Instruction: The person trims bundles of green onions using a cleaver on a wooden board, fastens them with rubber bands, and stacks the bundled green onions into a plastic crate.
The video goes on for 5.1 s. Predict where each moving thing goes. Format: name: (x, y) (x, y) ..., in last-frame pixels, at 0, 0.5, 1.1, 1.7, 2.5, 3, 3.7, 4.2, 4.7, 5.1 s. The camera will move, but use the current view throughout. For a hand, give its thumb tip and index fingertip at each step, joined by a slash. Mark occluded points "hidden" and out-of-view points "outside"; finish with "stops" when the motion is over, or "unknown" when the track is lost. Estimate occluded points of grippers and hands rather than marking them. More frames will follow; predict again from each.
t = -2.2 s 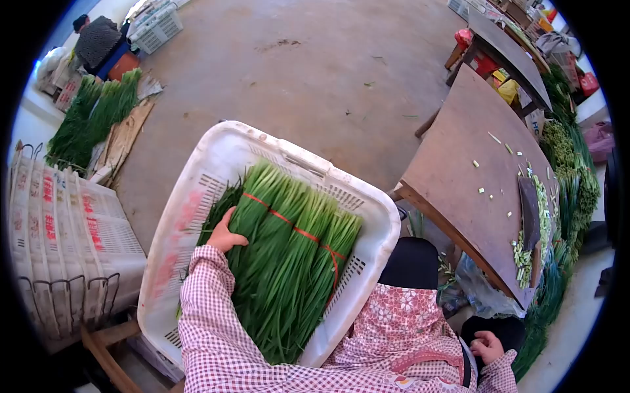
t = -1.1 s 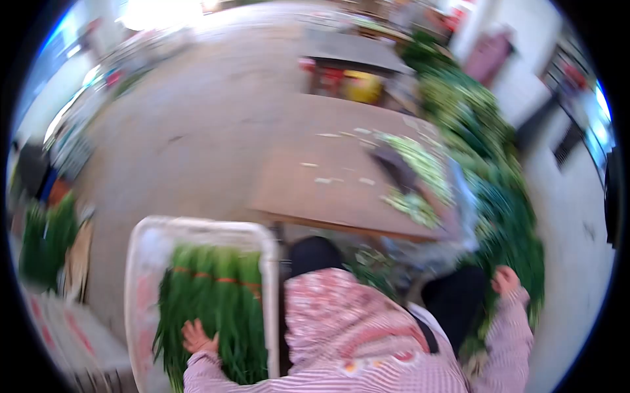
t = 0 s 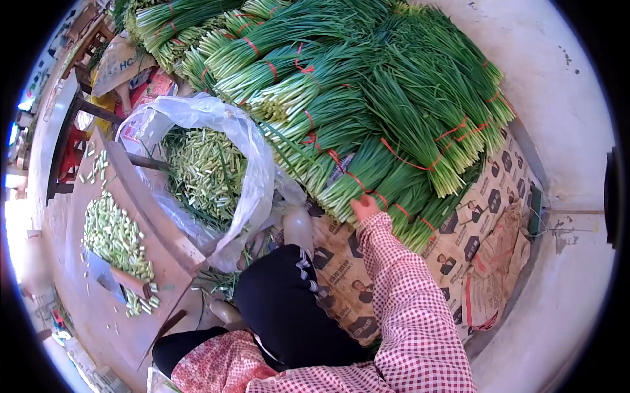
green onion bundle with red band: (362, 177) (363, 170) (363, 176) (385, 191) (206, 390) outside (208, 391) (209, 391) (179, 374) (134, 356)
cleaver with wooden handle: (114, 276) (114, 276) (114, 276) (114, 276) (114, 276) (115, 259) (125, 257) (112, 290) (121, 254) (116, 273)
left hand: (231, 315)/(215, 308) (222, 307)/(210, 302) (215, 305)/(204, 299) (215, 364)/(206, 361) outside outside/(157, 392) outside/(167, 389) outside/(169, 392) outside/(126, 378) (136, 352)/(96, 335)
right hand: (349, 201)/(357, 197) (334, 185)/(366, 192) (330, 194)/(360, 203) (418, 250)/(398, 238) (213, 389)/(180, 382) (137, 265)/(118, 245) (149, 258)/(148, 256) (128, 301)/(122, 289) (160, 273)/(144, 258) (156, 305)/(141, 281)

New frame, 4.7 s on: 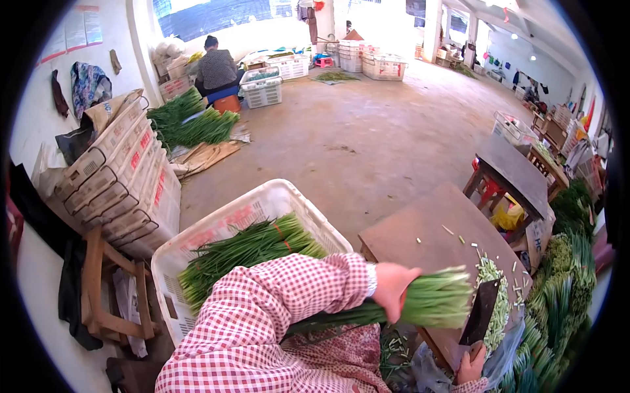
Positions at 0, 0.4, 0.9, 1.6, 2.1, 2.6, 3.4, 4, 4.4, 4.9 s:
green onion bundle with red band: (359, 307) (393, 252) (420, 261) (415, 265) (407, 262) (400, 257) (405, 251) (410, 254) (417, 256) (392, 307)
cleaver with wooden handle: (480, 317) (481, 319) (487, 305) (474, 309) (472, 305) (479, 306) (476, 292) (470, 276) (472, 294) (471, 305)
left hand: (394, 317)/(416, 279) (415, 291)/(443, 248) (438, 291)/(456, 248) (438, 312)/(459, 273) (440, 307)/(456, 275) (442, 302)/(450, 275) (444, 299)/(451, 275) (442, 301)/(454, 276) (428, 301)/(464, 257) (381, 327)/(407, 315)
right hand: (464, 352)/(476, 343) (461, 356)/(474, 347) (470, 343)/(482, 332) (461, 338)/(471, 331) (462, 334)/(473, 325) (466, 344)/(481, 333) (468, 326)/(480, 317) (459, 311)/(468, 302) (466, 315)/(472, 315) (454, 328)/(435, 326)

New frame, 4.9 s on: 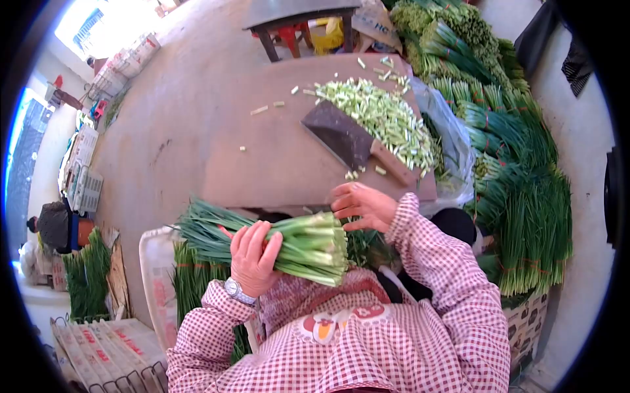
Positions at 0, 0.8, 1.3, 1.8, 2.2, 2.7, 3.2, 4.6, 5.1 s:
green onion bundle with red band: (264, 241) (241, 284) (241, 219) (250, 216) (246, 224) (245, 220) (230, 230) (258, 225) (263, 224)
left hand: (283, 259)/(279, 234) (217, 307)/(236, 268) (236, 209)/(249, 198) (250, 213)/(265, 200) (248, 220)/(259, 205) (210, 226)/(240, 196) (199, 245)/(213, 216) (224, 237)/(271, 217) (235, 227)/(269, 208)
right hand: (347, 184)/(334, 196) (321, 323)/(288, 266) (367, 234)/(358, 222) (322, 284)/(316, 280) (325, 277)/(319, 270) (320, 325)/(308, 321) (362, 284)/(361, 255) (360, 289)/(359, 278) (351, 310)/(342, 303)

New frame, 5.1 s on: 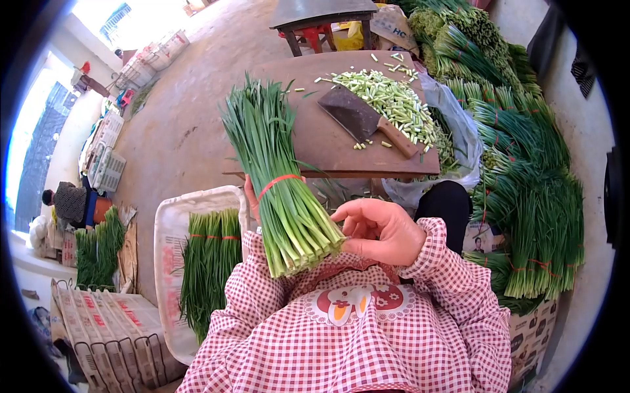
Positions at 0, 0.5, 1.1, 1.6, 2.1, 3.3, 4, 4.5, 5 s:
green onion bundle with red band: (276, 177) (285, 180) (273, 173) (250, 146) (307, 196) (306, 203) stops
left hand: (250, 176)/(282, 162) (254, 176)/(288, 164) (238, 180)/(284, 164) (224, 179)/(246, 175) (273, 276)/(270, 211) (278, 236)/(281, 219) (287, 240)/(288, 220) (286, 243)/(286, 222) unknown
right hand: (345, 242)/(338, 233) (362, 204)/(357, 206) (340, 252)/(341, 251) (343, 247)/(334, 230) (310, 236)/(302, 214) (372, 198)/(374, 185) (362, 154)/(363, 143) (361, 129)/(361, 124) (353, 153)/(364, 128)

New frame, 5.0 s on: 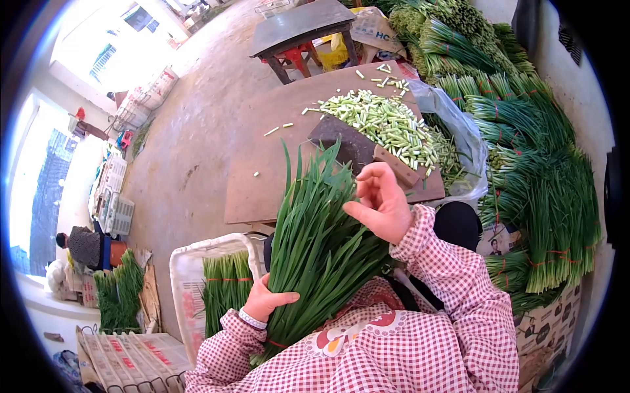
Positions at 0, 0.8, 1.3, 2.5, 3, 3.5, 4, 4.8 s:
green onion bundle with red band: (310, 253) (305, 259) (304, 326) (213, 236) (187, 308) (177, 214) (237, 166) (239, 161)
right hand: (346, 208)/(354, 178) (397, 161)/(396, 172) (277, 300)/(267, 280) (238, 250)/(207, 210) (287, 220)/(280, 202) (223, 230)/(211, 176) (271, 173)/(280, 148) (279, 184)/(269, 151)

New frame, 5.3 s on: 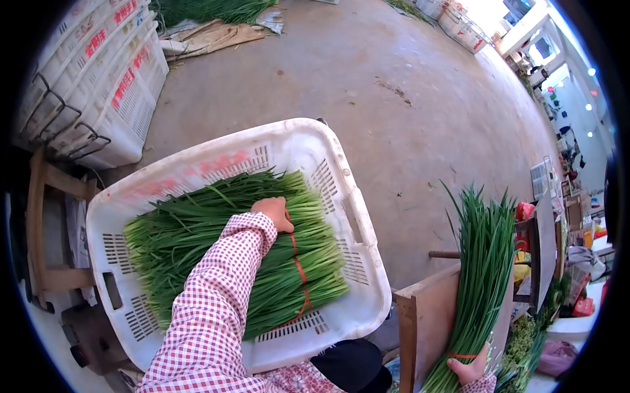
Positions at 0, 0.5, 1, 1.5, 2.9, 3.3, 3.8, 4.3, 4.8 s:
green onion bundle with red band: (479, 290) (482, 296) (151, 145) (215, 193) (228, 194) (240, 202) (240, 202) (240, 202) hidden
left hand: (290, 229)/(278, 211) (297, 229)/(279, 209) (303, 219)/(293, 200) (295, 230)/(280, 205) (226, 209)/(208, 182) (249, 264)/(249, 228) (234, 317)/(250, 300) (229, 297)/(250, 279) (315, 360)/(325, 348)
right hand: (450, 364)/(476, 335) (462, 359)/(481, 338) (270, 232)/(267, 134) (275, 189)/(255, 161) (329, 239)/(329, 219) (339, 339)/(344, 324) (344, 372)/(350, 358) outside outside

